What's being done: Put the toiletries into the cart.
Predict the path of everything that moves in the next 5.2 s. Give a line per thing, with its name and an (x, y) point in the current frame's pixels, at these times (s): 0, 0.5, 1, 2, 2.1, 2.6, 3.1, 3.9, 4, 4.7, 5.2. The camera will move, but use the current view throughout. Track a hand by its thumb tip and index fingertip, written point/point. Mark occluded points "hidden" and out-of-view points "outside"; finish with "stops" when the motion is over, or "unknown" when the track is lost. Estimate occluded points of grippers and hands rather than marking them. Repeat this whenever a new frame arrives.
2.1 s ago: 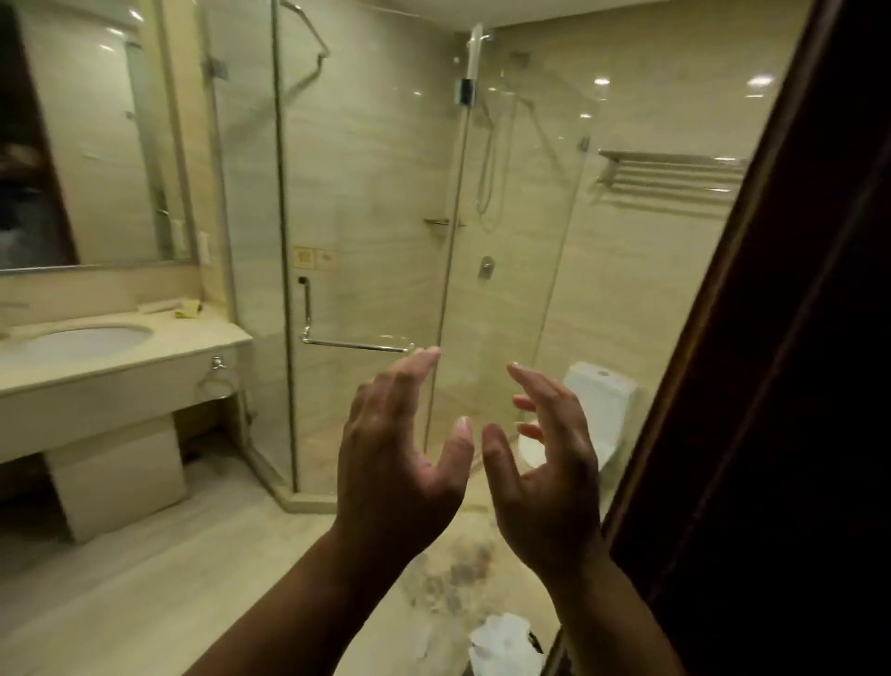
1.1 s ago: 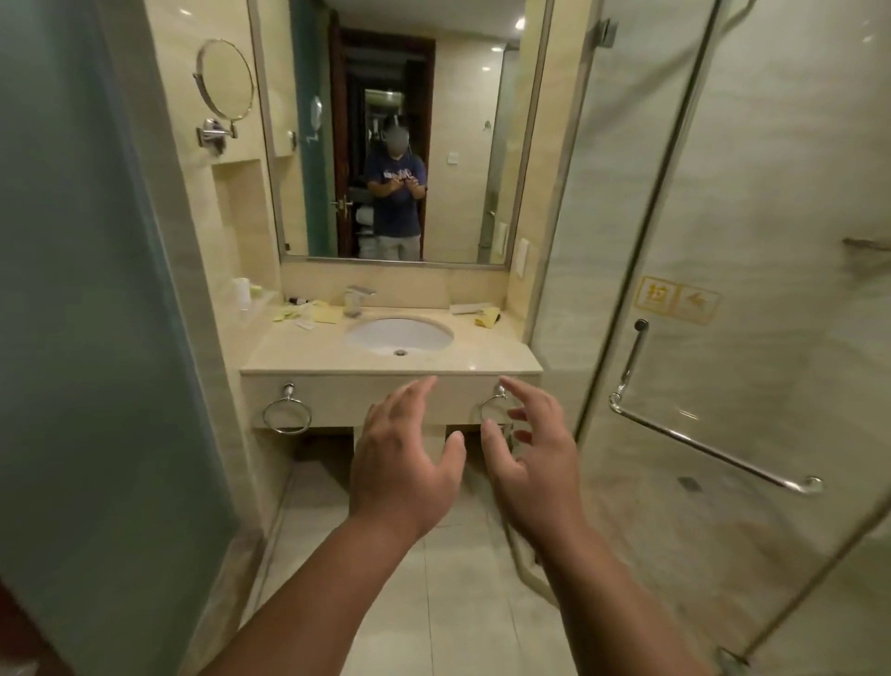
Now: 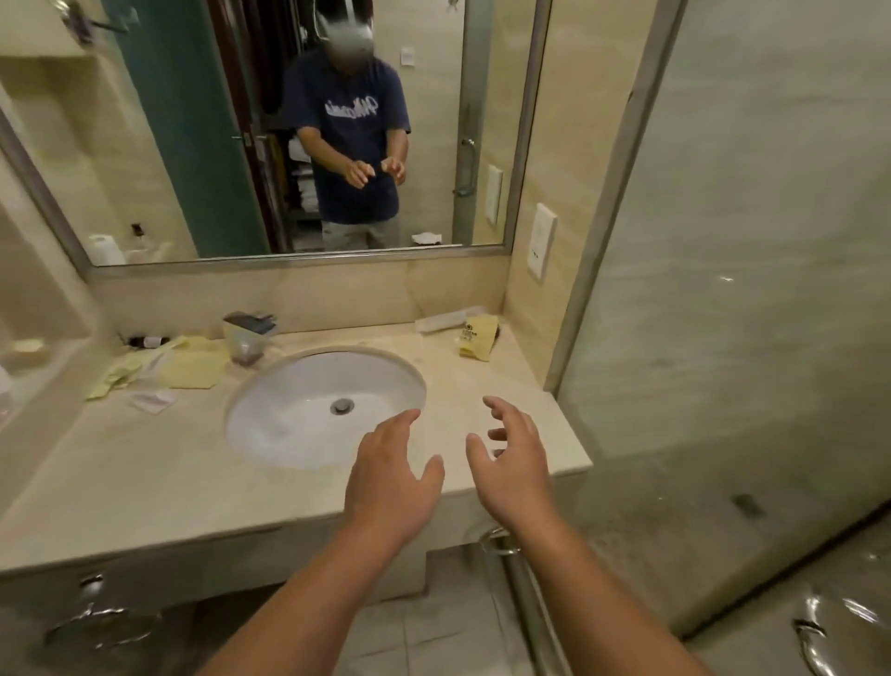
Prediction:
long white toiletry packet: (448, 322) (448, 322) (448, 322) (444, 315) (439, 303) (393, 246) (146, 268) hidden hidden hidden hidden
yellow shoe-shine mitt: (479, 337) (479, 337) (479, 337) (480, 319) (474, 302) (419, 238) (212, 246) hidden hidden hidden hidden
left hand: (438, 453)/(415, 408) (438, 386)/(431, 358) (447, 350)/(434, 325) (420, 323)/(427, 340) (417, 312)/(425, 330) (391, 262)/(400, 281) (156, 294)/(178, 334) unknown
right hand: (473, 435)/(484, 397) (452, 386)/(481, 362) (457, 347)/(486, 330) (481, 315)/(483, 319) (472, 302)/(469, 303) (416, 245)/(409, 250) (211, 269)/(201, 271) unknown

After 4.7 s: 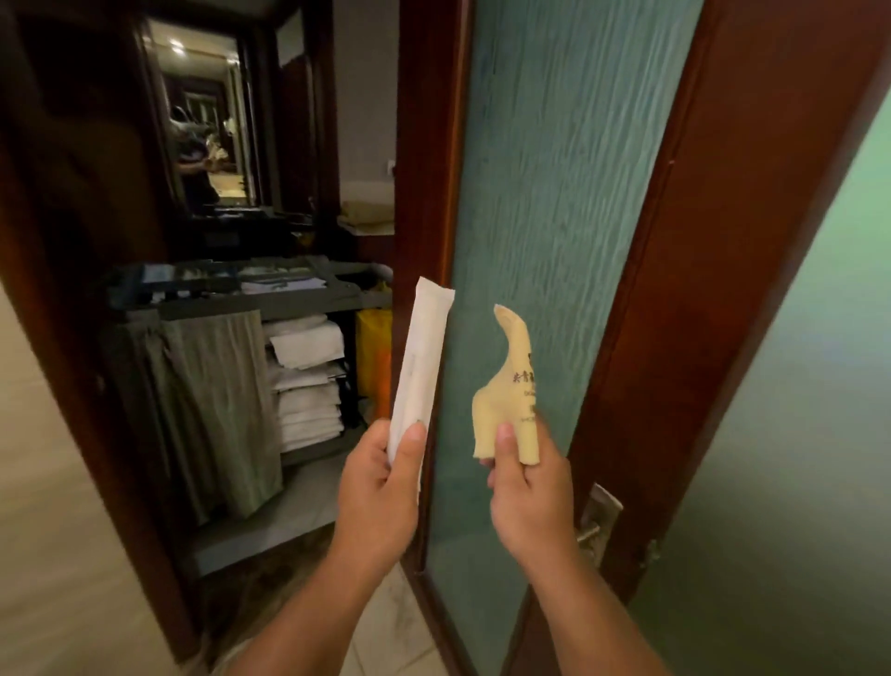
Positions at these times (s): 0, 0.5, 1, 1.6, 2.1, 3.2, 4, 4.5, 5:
long white toiletry packet: (419, 378) (315, 290) (228, 257) (224, 232) (218, 223) (167, 264) (164, 271) stops
yellow shoe-shine mitt: (508, 394) (371, 293) (272, 258) (259, 235) (254, 223) (247, 242) (234, 220) (244, 221) (241, 223)
left hand: (416, 423)/(423, 441) (322, 319)/(324, 332) (233, 277)/(238, 292) (227, 250)/(230, 262) (224, 236)/(225, 247) (162, 271)/(161, 276) (232, 231)/(238, 235) (242, 236)/(242, 232) (244, 225)/(240, 224)
right hand: (501, 418)/(486, 404) (367, 310)/(356, 310) (272, 267)/(268, 272) (261, 246)/(257, 253) (256, 235)/(253, 239) (248, 253)/(246, 251) (238, 235)/(235, 235) (256, 218)/(245, 220) (253, 219)/(240, 221)

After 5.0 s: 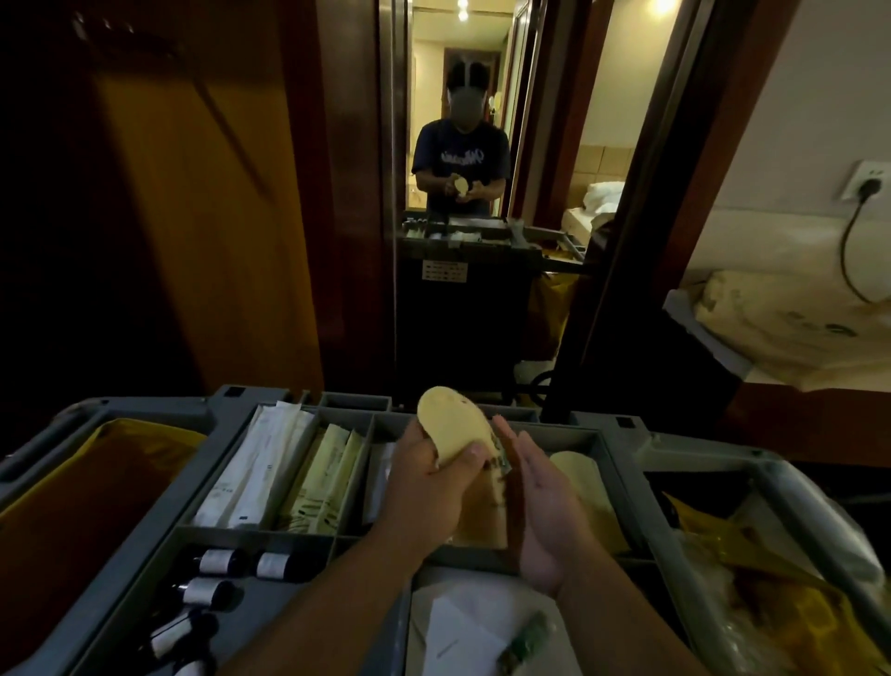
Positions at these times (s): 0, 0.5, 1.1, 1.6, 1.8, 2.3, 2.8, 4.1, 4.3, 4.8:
yellow shoe-shine mitt: (468, 463) (510, 467) (577, 490) (571, 496) (579, 494) (574, 493) (618, 483) hidden hidden hidden
left hand: (477, 442)/(465, 421) (484, 465)/(463, 418) (539, 495)/(544, 467) (549, 514)/(536, 467) (558, 525)/(549, 457) (555, 533)/(544, 466) (535, 464)/(485, 426) unknown
right hand: (514, 432)/(468, 425) (547, 453)/(545, 416) (601, 491)/(593, 447) (594, 525)/(583, 455) (589, 516)/(567, 462) (567, 513)/(563, 469) (543, 484)/(536, 445) unknown

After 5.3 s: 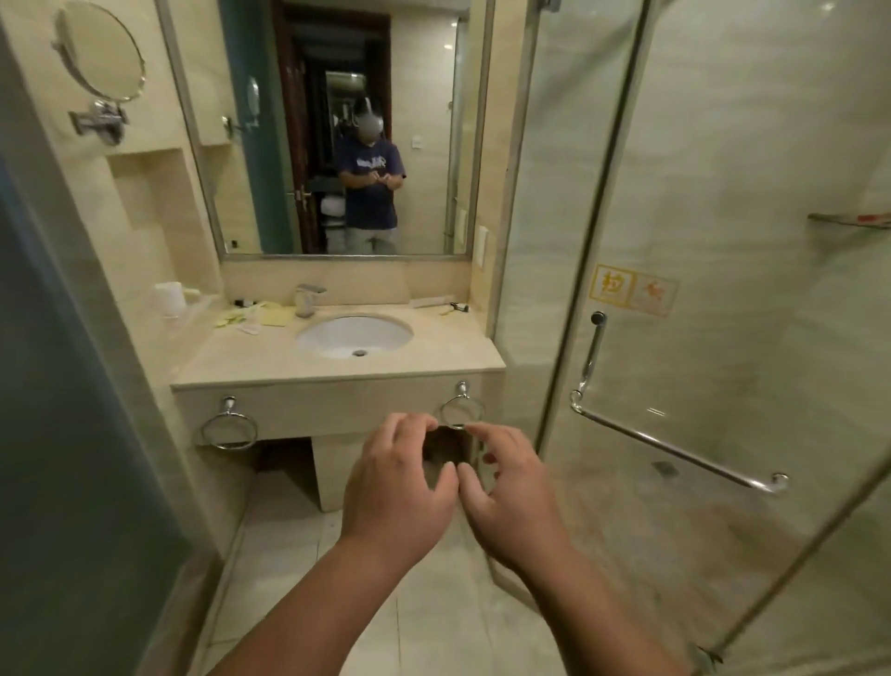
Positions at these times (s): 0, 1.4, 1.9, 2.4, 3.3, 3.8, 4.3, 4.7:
small round soap: hidden (441, 318) (441, 318) (444, 297) (452, 248) (487, 245) (587, 313) (736, 543)
small round soap: hidden (447, 311) (447, 311) (453, 292) (466, 246) (494, 247) (558, 317) (609, 546)
left hand: (453, 467)/(440, 432) (440, 338)/(433, 326) (441, 308)/(436, 301) (439, 299)/(435, 299) (450, 230)/(451, 240) (472, 223)/(475, 235) (556, 281)/(559, 293) (673, 461)/(690, 496)
right hand: (462, 473)/(462, 432) (446, 337)/(455, 324) (445, 307)/(447, 299) (444, 304)/(447, 303) (456, 232)/(461, 244) (481, 226)/(483, 242) (552, 281)/(544, 303) (645, 475)/(609, 513)

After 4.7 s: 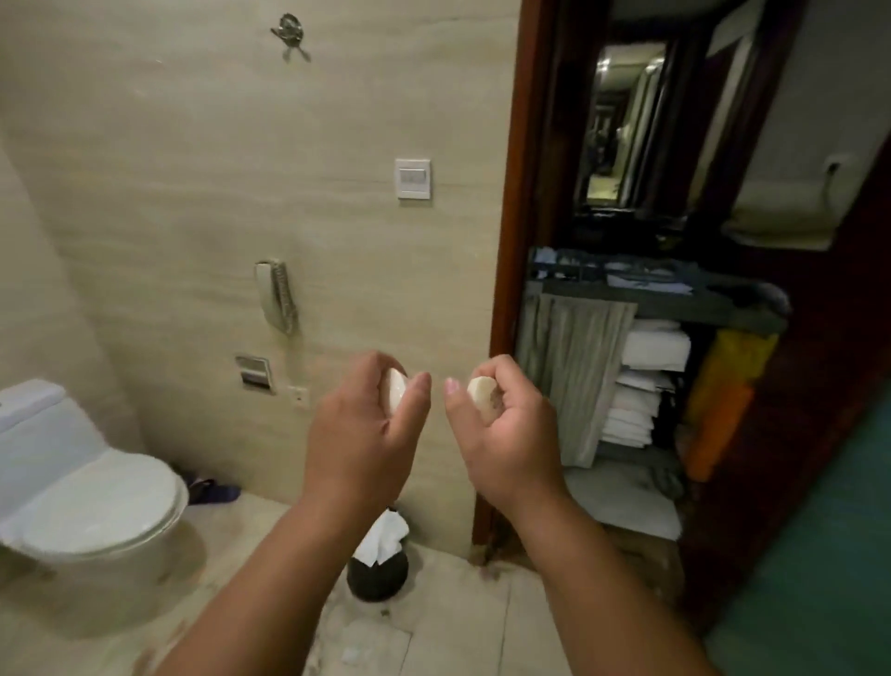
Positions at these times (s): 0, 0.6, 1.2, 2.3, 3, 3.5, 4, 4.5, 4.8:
small round soap: (394, 390) (598, 306) (627, 269) (605, 262) hidden hidden hidden hidden hidden
small round soap: (484, 397) (661, 310) (670, 270) (626, 257) (603, 285) hidden hidden hidden hidden
left hand: (430, 367)/(413, 385) (631, 291)/(614, 297) (646, 253)/(637, 261) (615, 255)/(610, 259) (604, 288)/(602, 285) (603, 249)/(598, 248) (587, 217)/(579, 208) (580, 222)/(569, 216) (585, 240)/(573, 236)
right hand: (450, 377)/(473, 400) (637, 297)/(651, 309) (655, 260)/(664, 267) (620, 251)/(625, 254) (605, 279)/(601, 278) (605, 244)/(603, 245) (593, 212)/(586, 203) (580, 218)/(569, 207) (578, 238)/(564, 225)

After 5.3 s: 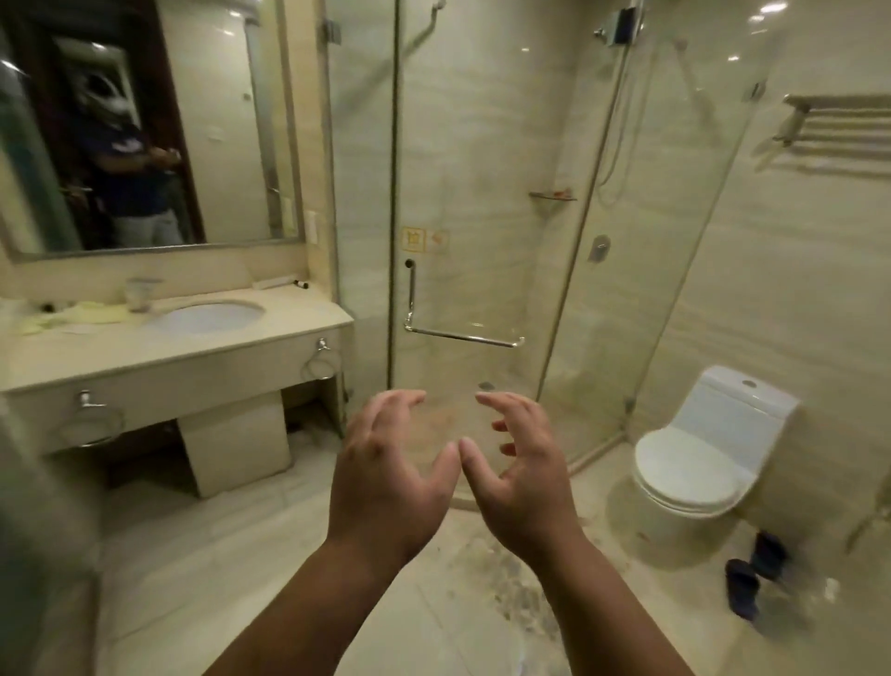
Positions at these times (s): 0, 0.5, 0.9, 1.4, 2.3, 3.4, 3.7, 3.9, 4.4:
long white toiletry packet: (274, 282) (274, 282) (274, 282) (274, 282) (274, 282) (277, 280) (275, 279) (269, 274) (266, 232)
small dark bottle with white label: (301, 284) (301, 284) (301, 284) (301, 284) (301, 284) (294, 288) (295, 287) (294, 286) (292, 246)
left hand: (458, 443)/(428, 397) (341, 339)/(319, 317) (271, 306)/(252, 293) (268, 288)/(257, 277) (279, 312)/(270, 302) (271, 285)/(268, 287) (269, 286)/(268, 290) (267, 283)/(267, 288) (272, 242)/(268, 247)
right hand: (465, 443)/(479, 396) (345, 343)/(348, 317) (278, 310)/(278, 291) (278, 285)/(280, 271) (282, 303)/(291, 292) (291, 283)/(295, 284) (293, 282)/(295, 285) (293, 280)/(291, 284) (288, 242)/(286, 246)

